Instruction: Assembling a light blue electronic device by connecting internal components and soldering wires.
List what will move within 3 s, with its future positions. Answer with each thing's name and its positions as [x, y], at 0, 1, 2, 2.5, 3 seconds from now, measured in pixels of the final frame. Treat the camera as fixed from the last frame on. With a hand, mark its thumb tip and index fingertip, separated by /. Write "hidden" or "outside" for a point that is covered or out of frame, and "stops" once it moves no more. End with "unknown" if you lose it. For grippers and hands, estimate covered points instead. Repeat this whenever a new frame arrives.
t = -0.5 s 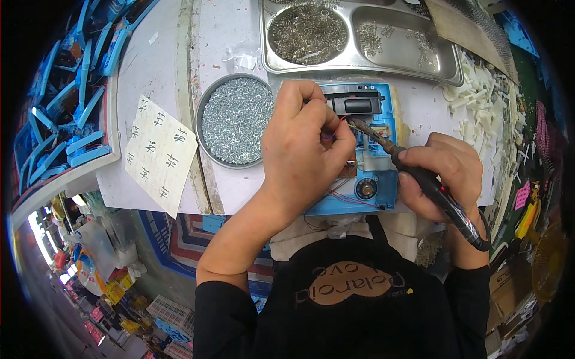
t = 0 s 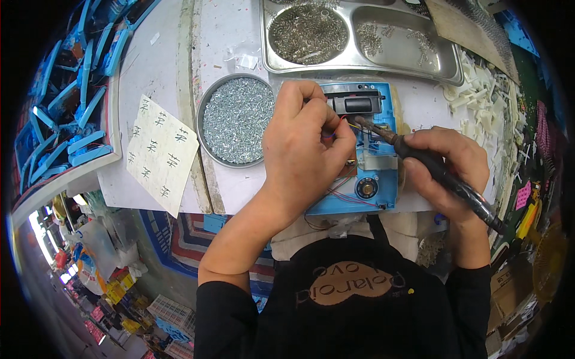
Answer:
black soldering iron: [428, 163] [440, 183] [480, 185] [480, 182] [476, 185]
left hand: [340, 124]/[333, 125] [336, 124]/[328, 124] [372, 154]/[387, 145] [343, 169]/[357, 158] [362, 154]/[375, 147]
right hand: [405, 162]/[412, 140] [421, 184]/[434, 163] [470, 192]/[487, 168] [469, 187]/[486, 164] [466, 187]/[483, 166]

